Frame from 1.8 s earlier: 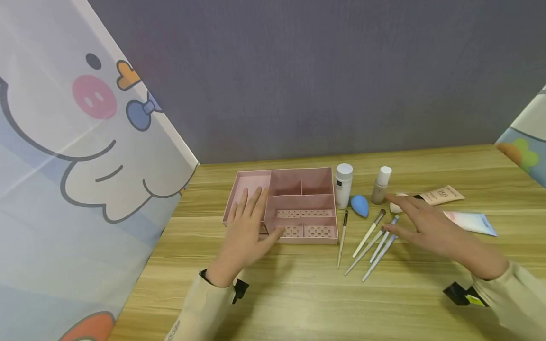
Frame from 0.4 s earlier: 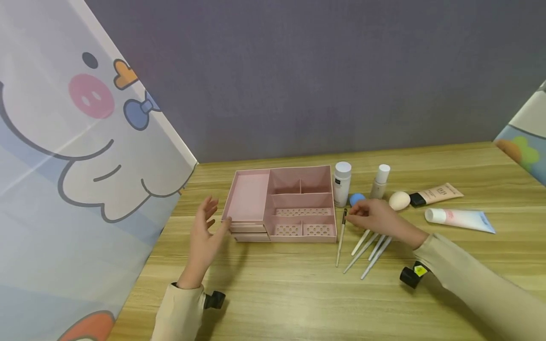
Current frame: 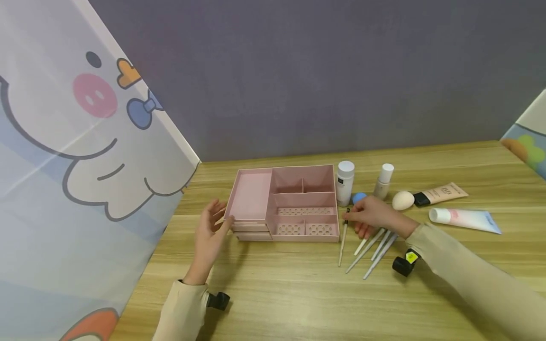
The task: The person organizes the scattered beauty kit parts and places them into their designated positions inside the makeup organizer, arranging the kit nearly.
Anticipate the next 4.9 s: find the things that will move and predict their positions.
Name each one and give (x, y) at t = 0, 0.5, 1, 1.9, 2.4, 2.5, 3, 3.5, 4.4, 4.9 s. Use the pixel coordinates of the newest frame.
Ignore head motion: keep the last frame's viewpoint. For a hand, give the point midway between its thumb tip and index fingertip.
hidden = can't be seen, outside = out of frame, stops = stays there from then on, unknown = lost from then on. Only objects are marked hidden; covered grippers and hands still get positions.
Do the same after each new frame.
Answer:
thin beige makeup brush with dark tip: (343, 238) (345, 236) (356, 239) (358, 238) (363, 233) (363, 233) (363, 229) (354, 224) (323, 214) (306, 211)
right hand: (349, 224) (349, 228) (352, 230) (353, 226) (356, 221) (357, 219) (356, 216) (345, 209) (313, 201) (297, 198)

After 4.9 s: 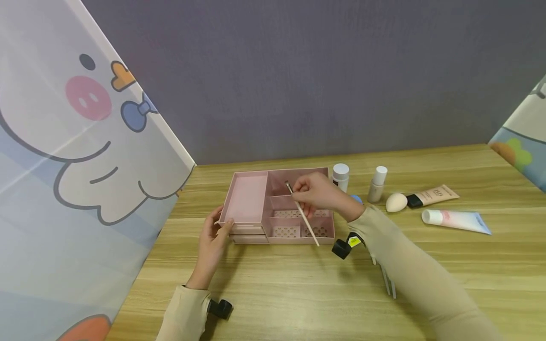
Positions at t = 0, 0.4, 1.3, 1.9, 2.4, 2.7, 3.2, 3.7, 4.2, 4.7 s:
thin beige makeup brush with dark tip: (302, 213) (289, 212) (265, 206) (254, 196) (250, 190) (246, 191) (243, 197) (235, 201) stops
right hand: (293, 200) (279, 198) (257, 194) (249, 183) (248, 176) (244, 177) (242, 181) (241, 181) (244, 179) (245, 189)

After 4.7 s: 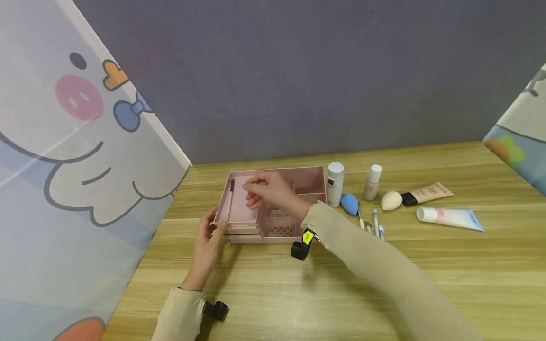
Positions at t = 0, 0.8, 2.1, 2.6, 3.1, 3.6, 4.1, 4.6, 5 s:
cream makeup brush with brown bristles: (362, 222) (362, 222) (362, 222) (362, 222) (362, 222) (362, 222) (359, 235) (363, 236) (368, 237)
right hand: (240, 189) (269, 207) (325, 223) (347, 224) (362, 227) stops

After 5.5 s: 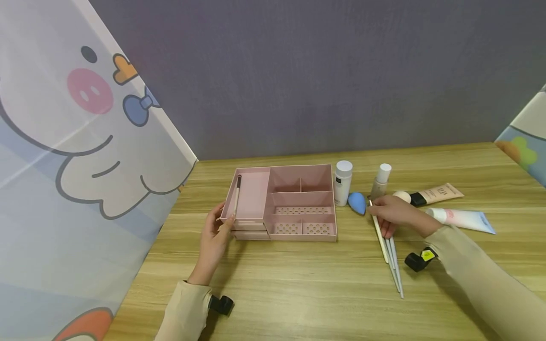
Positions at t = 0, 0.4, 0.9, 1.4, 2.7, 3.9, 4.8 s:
cream makeup brush with brown bristles: (378, 230) (379, 230) (378, 229) (373, 228) (352, 235) (319, 229) (294, 219)
right hand: (376, 218) (376, 216) (372, 217) (370, 215) (347, 221) (314, 214) (287, 205)

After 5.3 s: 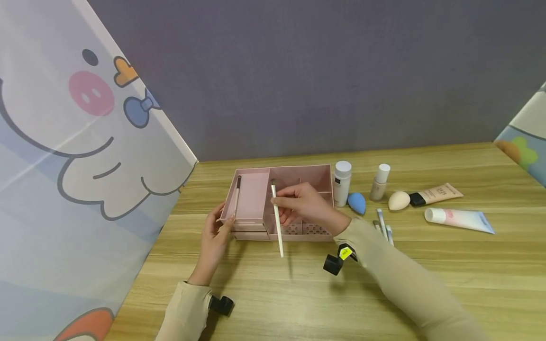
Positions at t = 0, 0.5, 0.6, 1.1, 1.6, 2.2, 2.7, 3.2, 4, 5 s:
cream makeup brush with brown bristles: (277, 218) (266, 213) (265, 212) (258, 200) (254, 188) (248, 184) (245, 188) (242, 195) stops
right hand: (271, 205) (260, 200) (258, 199) (253, 188) (251, 175) (245, 172) (242, 178) (243, 178) (241, 176) (245, 199)

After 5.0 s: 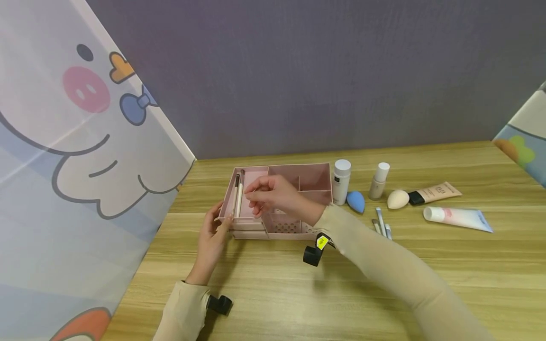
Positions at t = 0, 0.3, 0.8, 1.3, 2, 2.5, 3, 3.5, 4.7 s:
right hand: (243, 198) (256, 203) (276, 209) (297, 214) (322, 218) (339, 223) (358, 228) (374, 228) (379, 236)

